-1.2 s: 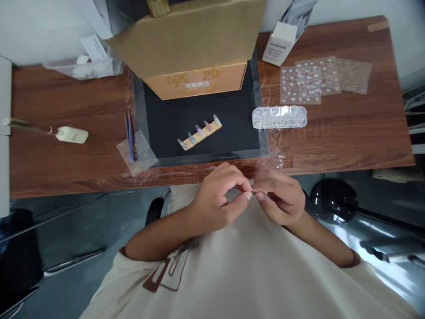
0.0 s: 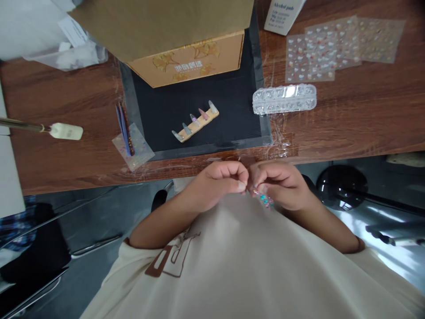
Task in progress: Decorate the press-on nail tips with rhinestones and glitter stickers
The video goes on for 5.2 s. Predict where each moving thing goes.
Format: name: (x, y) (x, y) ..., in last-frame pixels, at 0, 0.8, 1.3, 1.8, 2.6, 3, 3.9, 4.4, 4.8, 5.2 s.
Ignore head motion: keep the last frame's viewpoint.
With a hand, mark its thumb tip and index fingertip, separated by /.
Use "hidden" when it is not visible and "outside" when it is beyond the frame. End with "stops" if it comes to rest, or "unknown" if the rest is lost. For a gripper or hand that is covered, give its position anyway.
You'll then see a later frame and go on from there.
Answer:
clear strip of colorful glitter star stickers: (256, 188) (250, 169) (249, 182) (252, 179) (260, 172) (256, 153) (243, 133) (239, 135) stops
left hand: (247, 188)/(242, 190) (244, 188)/(245, 194) (247, 189)/(241, 194) (247, 189)/(239, 194) (242, 186)/(237, 194) (240, 180)/(237, 184) (234, 185)/(231, 182) (240, 181)/(238, 181) (241, 183)/(238, 190) (240, 187)/(239, 195)
right hand: (254, 189)/(259, 197) (248, 190)/(252, 198) (248, 190)/(255, 198) (247, 189)/(254, 199) (255, 189)/(257, 196) (255, 156)/(258, 163) (249, 137)/(245, 132) (259, 174)/(256, 160) (245, 184)/(242, 188) (244, 188)/(240, 190)

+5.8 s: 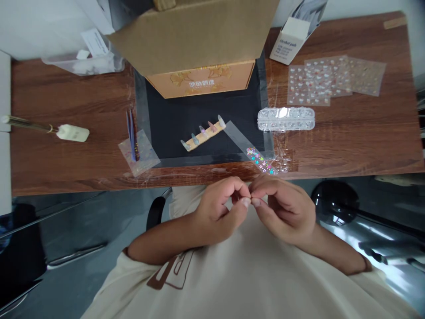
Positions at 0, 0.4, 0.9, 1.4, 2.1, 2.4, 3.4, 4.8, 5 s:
left hand: (248, 200)/(247, 207) (251, 204)/(247, 206) (248, 198)/(243, 205) (246, 196)/(244, 199) (223, 185)/(226, 185) (222, 185)/(223, 186) (224, 187)/(225, 185) (235, 189)/(235, 195) (235, 192)/(235, 196)
right hand: (254, 200)/(253, 205) (250, 201)/(251, 203) (248, 201)/(252, 205) (257, 197)/(258, 200) (265, 166)/(259, 161) (259, 163)/(252, 152) (258, 156)/(256, 156) (243, 188)/(239, 190) (244, 189)/(240, 194)

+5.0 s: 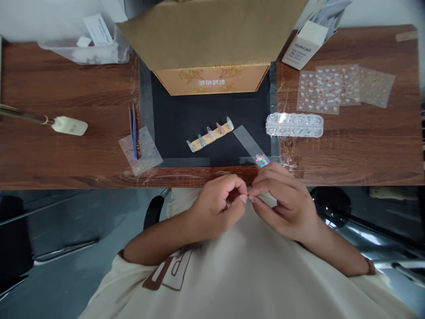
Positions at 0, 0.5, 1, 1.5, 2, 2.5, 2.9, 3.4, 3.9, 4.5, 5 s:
left hand: (243, 197)/(243, 202) (246, 196)/(246, 202) (246, 195)/(247, 202) (248, 197)/(245, 203) (251, 198)/(246, 203) (248, 200)/(245, 206) (246, 205)/(245, 211) (244, 211)/(249, 213) (251, 211)/(251, 213) (254, 207)/(251, 211) (257, 206)/(252, 210)
right hand: (253, 195)/(250, 200) (253, 194)/(254, 200) (253, 197)/(252, 201) (253, 196)/(255, 205) (259, 200)/(259, 202) (255, 202)/(252, 209) (257, 205)/(254, 213) (258, 206)/(259, 218) (259, 208)/(258, 218) (258, 205)/(260, 214) (263, 210)/(262, 211)

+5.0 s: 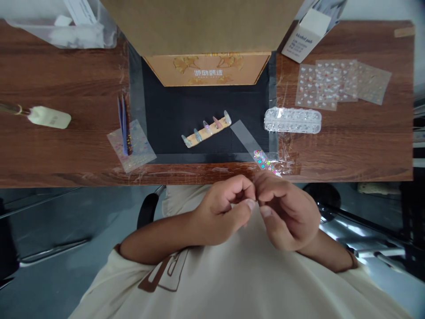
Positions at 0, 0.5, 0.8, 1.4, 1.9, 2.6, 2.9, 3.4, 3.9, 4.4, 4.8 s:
left hand: (256, 203)/(250, 207) (253, 204)/(248, 209) (254, 205)/(250, 209) (250, 201)/(247, 207) (260, 208)/(257, 211) (261, 215)/(258, 215) (259, 213)/(261, 214) (257, 214)/(255, 221) (255, 213)/(258, 220) (257, 218)/(254, 225) (262, 220)/(259, 229)
right hand: (261, 208)/(261, 209) (260, 204)/(258, 215) (256, 205)/(260, 211) (257, 204)/(259, 208) (258, 209)/(261, 209) (255, 211)/(267, 223) (259, 206)/(264, 221) (258, 204)/(261, 219) (258, 204)/(260, 210) (255, 212)/(260, 218) (257, 217)/(266, 221)

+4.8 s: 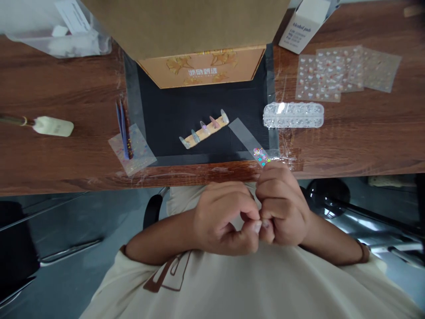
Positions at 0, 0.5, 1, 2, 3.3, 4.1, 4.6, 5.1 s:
left hand: (261, 221)/(258, 230) (264, 227)/(258, 228) (263, 226)/(261, 226) (263, 220)/(263, 220) (257, 219)/(258, 220) (257, 225)/(260, 228) (255, 220)/(258, 225) (252, 221)/(256, 228)
right hand: (256, 218)/(266, 221) (263, 220)/(259, 225) (260, 221)/(263, 222) (261, 221)/(267, 231) (258, 212)/(256, 224) (256, 216)/(261, 229) (255, 217)/(262, 226) (253, 215)/(258, 224)

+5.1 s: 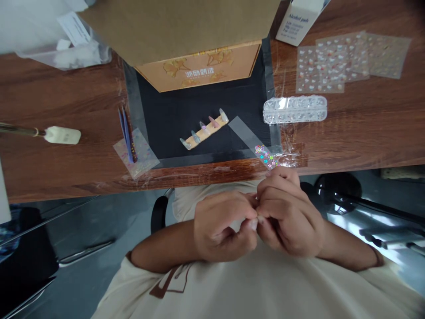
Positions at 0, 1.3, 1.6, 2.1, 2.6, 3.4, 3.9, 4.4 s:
left hand: (255, 219)/(259, 225) (255, 217)/(256, 220) (254, 217)/(255, 222) (247, 214)/(248, 224) (249, 216)/(248, 216) (248, 208)/(247, 214) (243, 203)/(245, 211) (239, 203)/(241, 205)
right hand: (256, 213)/(261, 222) (254, 210)/(264, 224) (254, 208)/(259, 224) (250, 210)/(256, 222) (243, 208)/(253, 215) (245, 202)/(253, 209) (248, 206)/(253, 209) (246, 202)/(252, 209)

